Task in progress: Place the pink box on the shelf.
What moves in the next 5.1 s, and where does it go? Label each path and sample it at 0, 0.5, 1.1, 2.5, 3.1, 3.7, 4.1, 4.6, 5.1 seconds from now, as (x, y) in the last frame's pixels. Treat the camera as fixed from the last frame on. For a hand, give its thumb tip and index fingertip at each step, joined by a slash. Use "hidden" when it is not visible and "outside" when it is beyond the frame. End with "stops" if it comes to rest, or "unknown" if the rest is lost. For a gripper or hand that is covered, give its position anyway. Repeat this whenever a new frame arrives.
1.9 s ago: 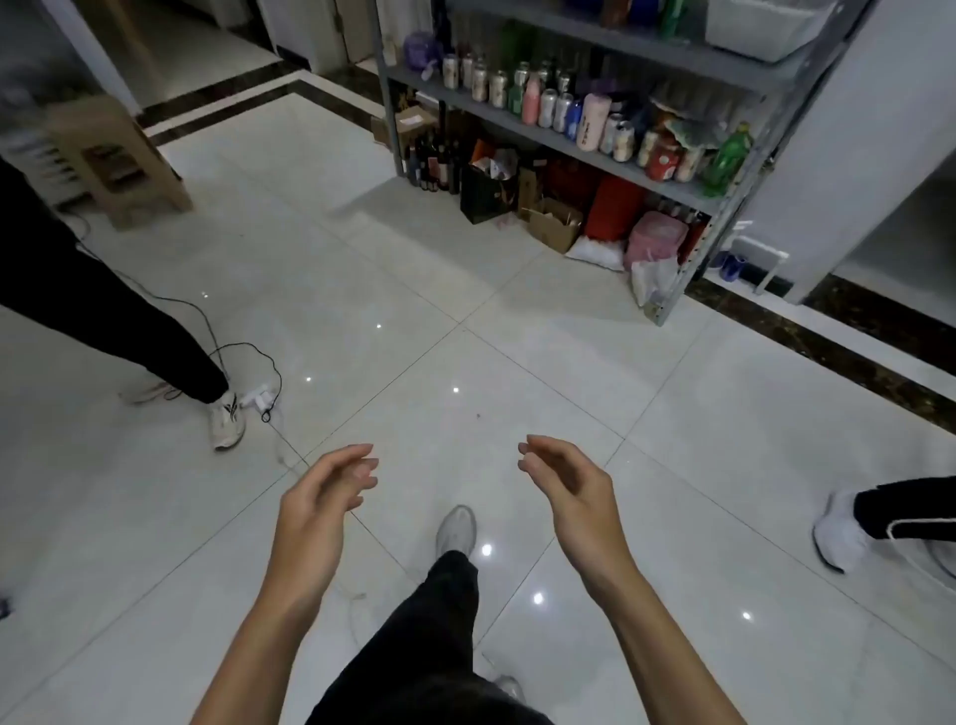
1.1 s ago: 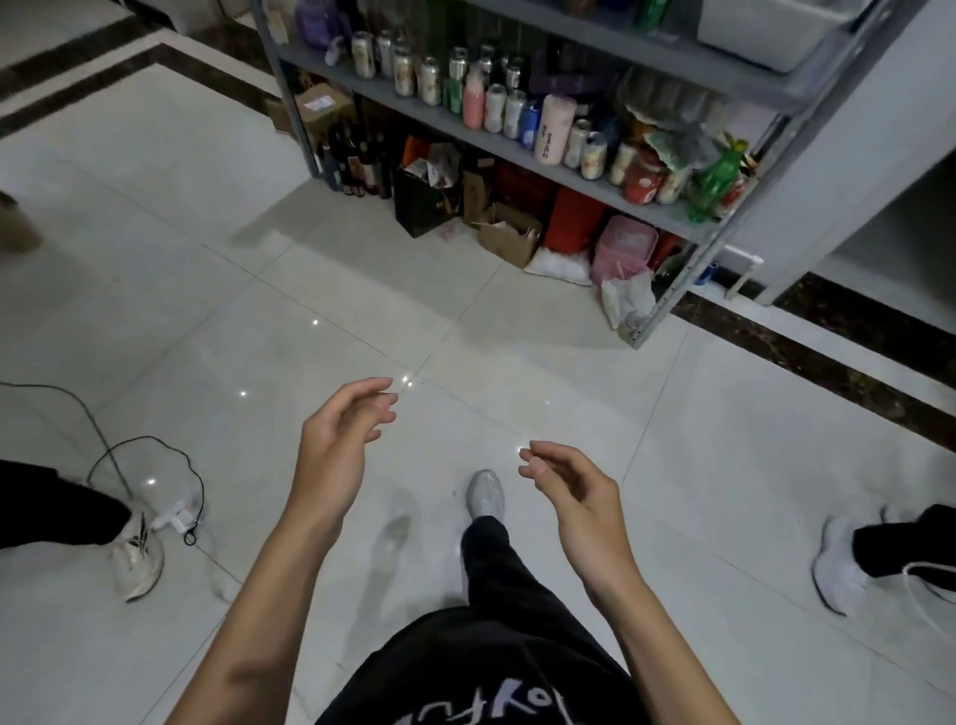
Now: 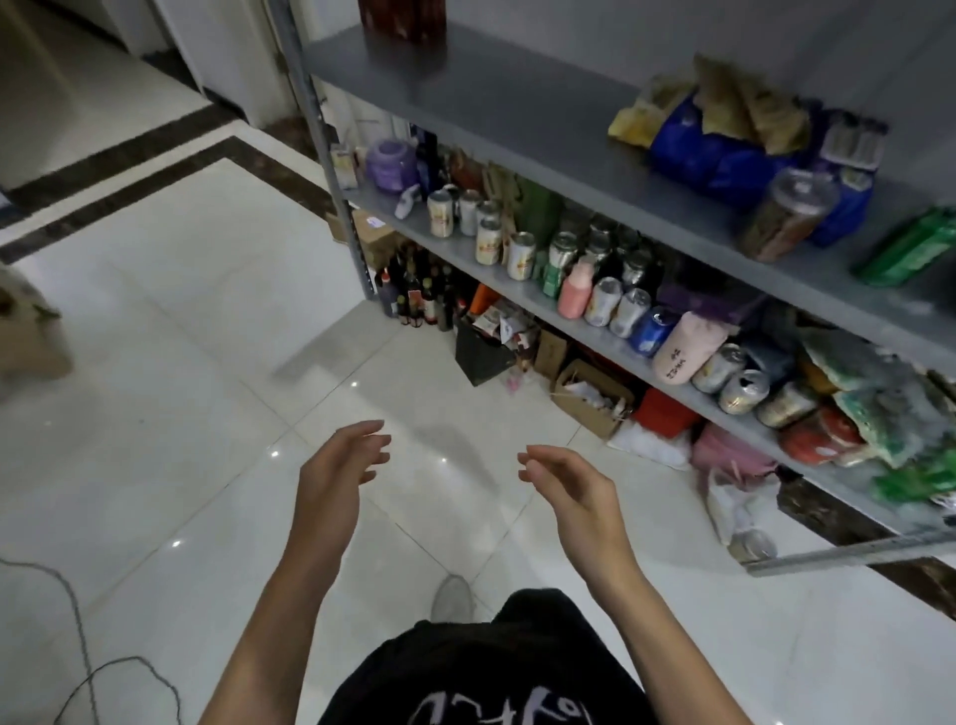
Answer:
left hand: (372, 440)/(388, 425) (367, 263)/(378, 258) (326, 168)/(336, 163) outside outside outside outside outside outside
right hand: (528, 464)/(522, 452) (481, 277)/(476, 269) (427, 132)/(424, 126) outside outside outside outside outside outside

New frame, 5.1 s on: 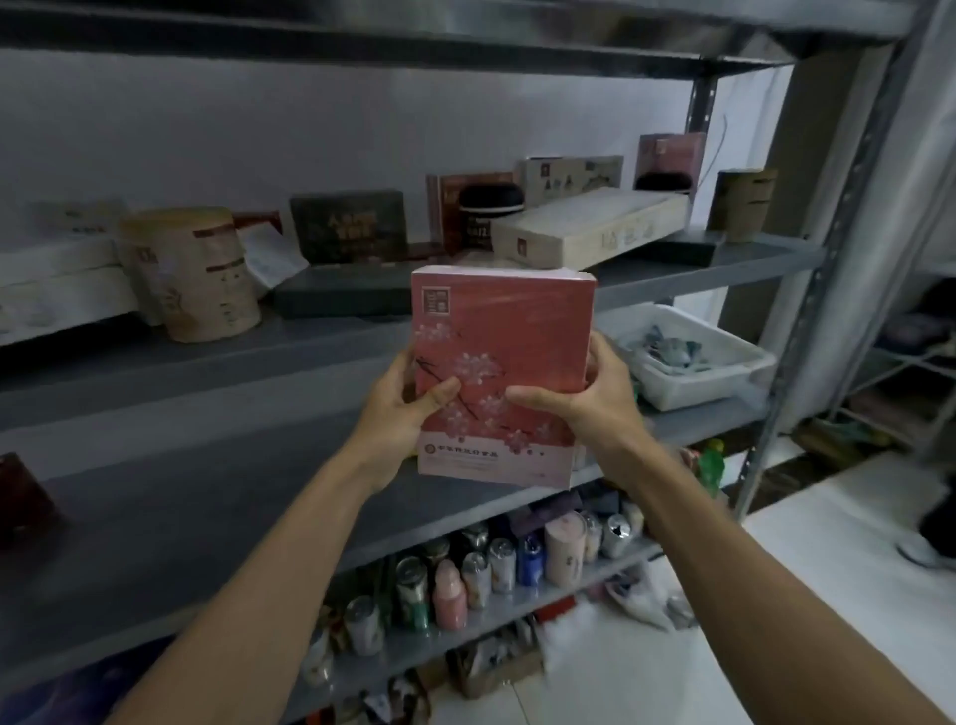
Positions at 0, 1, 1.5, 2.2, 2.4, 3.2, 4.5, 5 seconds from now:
pink cherry blossom box: (500, 377) (834, 722) (843, 589) (866, 486) (855, 438) (853, 267) (822, 194) (840, 191)
left hand: (460, 374)/(445, 330) (668, 625)/(674, 615) (715, 509)/(722, 503) (767, 429)/(769, 425) (799, 399)/(780, 385) (859, 247)/(824, 220) (775, 172)/(761, 143) (775, 196)/(738, 159)
right hand: (509, 394)/(549, 338) (827, 715)/(892, 724) (840, 582)/(887, 585) (868, 477)/(901, 475) (865, 432)/(890, 425) (905, 249)/(924, 221) (863, 167)/(896, 137) (863, 165)/(918, 136)

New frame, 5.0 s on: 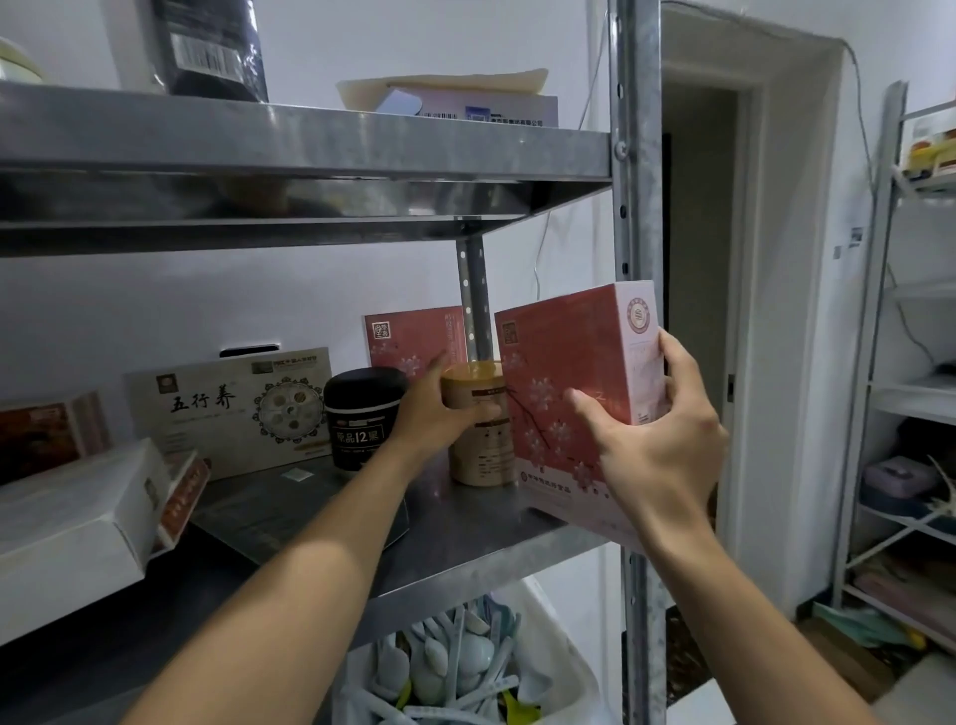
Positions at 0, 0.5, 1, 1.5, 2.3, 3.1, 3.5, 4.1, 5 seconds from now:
pink cherry blossom box: (580, 411) (566, 413) (541, 414) (515, 411) (492, 398) (448, 380) (433, 376) stops
beige can with yellow lid: (480, 425) (449, 427) (407, 441) (382, 449) stops
left hand: (500, 409)/(452, 347) (469, 416)/(436, 373) (429, 424)/(391, 380) (407, 434)/(367, 384) (451, 388)/(445, 305) (417, 364)/(412, 308) (401, 364)/(396, 309) (402, 372)/(385, 307) (400, 374)/(384, 309)
right hand: (566, 384)/(659, 325) (551, 388)/(641, 334) (526, 387)/(614, 335) (501, 391)/(585, 336) (508, 375)/(545, 344) (451, 393)/(489, 342) (434, 387)/(473, 340) (421, 412)/(467, 343) (426, 410)/(459, 361)

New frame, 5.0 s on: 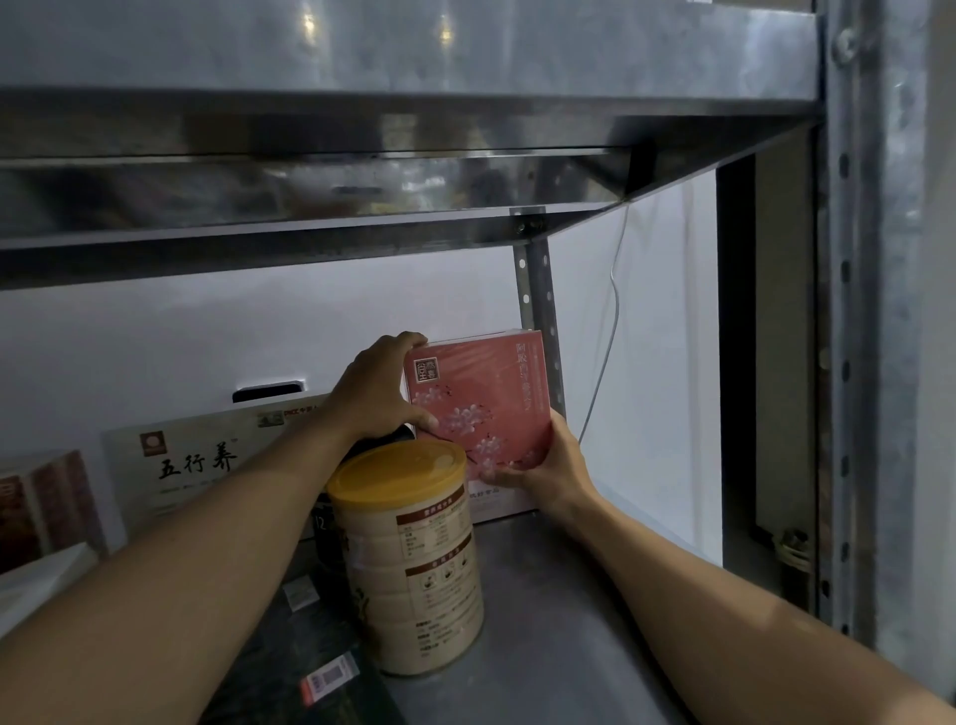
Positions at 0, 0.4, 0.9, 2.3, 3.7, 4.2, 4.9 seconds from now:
left hand: (443, 426)/(423, 338) (447, 423)/(424, 339) (447, 426)/(425, 339) (444, 426)/(424, 338) (338, 378)/(312, 331) outside/(66, 601) unknown
right hand: (478, 476)/(521, 404) (482, 476)/(523, 405) (483, 475)/(522, 405) (476, 477)/(523, 410) (463, 419)/(513, 374) outside/(417, 577) unknown

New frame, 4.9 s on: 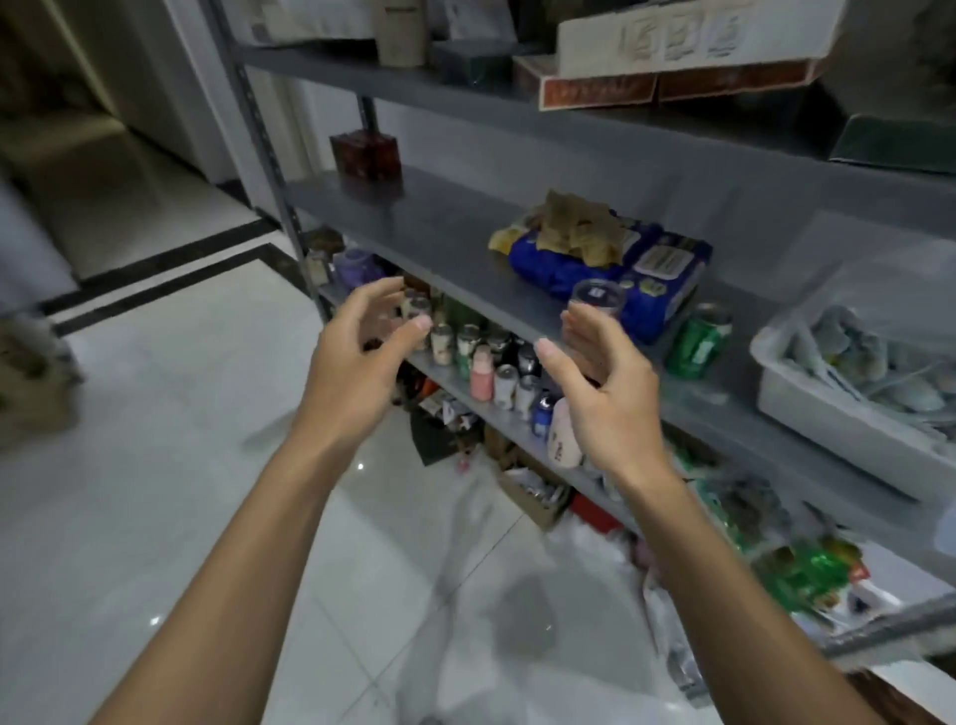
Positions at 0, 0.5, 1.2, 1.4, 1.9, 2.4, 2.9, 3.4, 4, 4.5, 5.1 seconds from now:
pink cherry blossom box: hidden hidden hidden hidden hidden hidden (282, 43) (282, 43) (278, 38) outside outside
left hand: (421, 312)/(410, 277) (295, 547)/(284, 516) (225, 382)/(220, 365) (219, 335)/(216, 323) (170, 275)/(167, 266) (156, 231)/(154, 224) (166, 173)/(170, 167) (200, 76)/(206, 65) (215, 33)/(218, 16) (213, 25)/outside outside
right hand: (538, 339)/(560, 300) (456, 525)/(460, 494) (335, 375)/(340, 365) (317, 335)/(324, 331) (244, 266)/(248, 262) (211, 213)/(216, 212) (208, 174)/(218, 173) (207, 75)/(222, 64) (251, 58)/(258, 23) outside outside

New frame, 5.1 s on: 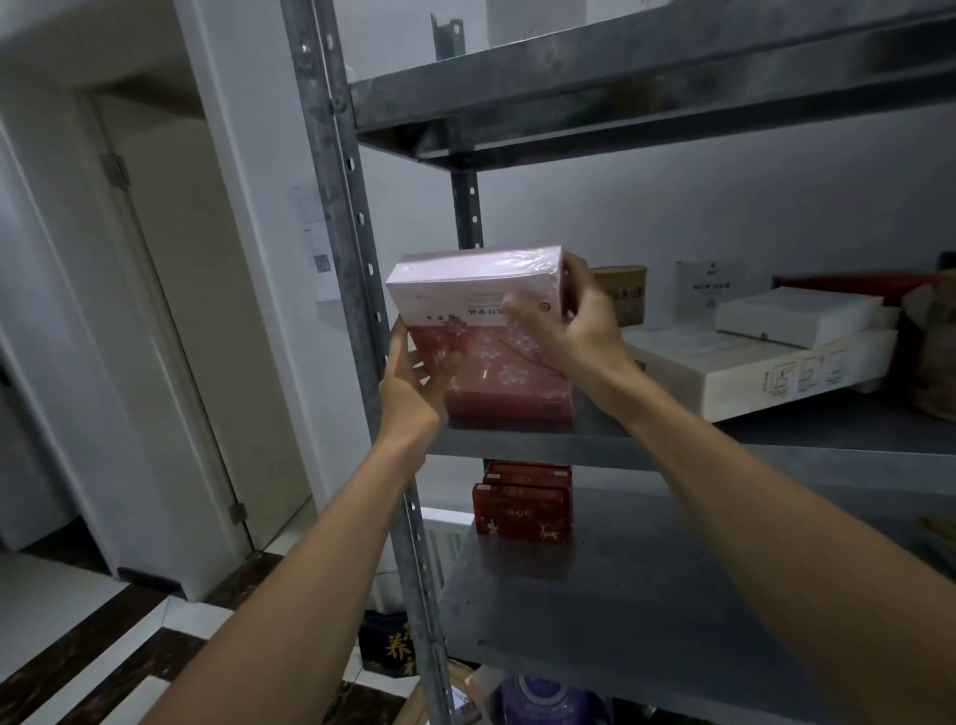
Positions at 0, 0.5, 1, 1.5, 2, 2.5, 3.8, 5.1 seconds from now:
pink cherry blossom box: (485, 335) (491, 344) (551, 364) (711, 591) outside hidden hidden hidden
left hand: (448, 350)/(414, 309) (460, 335)/(417, 302) (506, 353)/(483, 317) (654, 566)/(643, 517) outside outside unknown
right hand: (501, 305)/(533, 258) (501, 339)/(553, 295) (551, 374)/(612, 321) (695, 618)/(784, 590) outside unknown

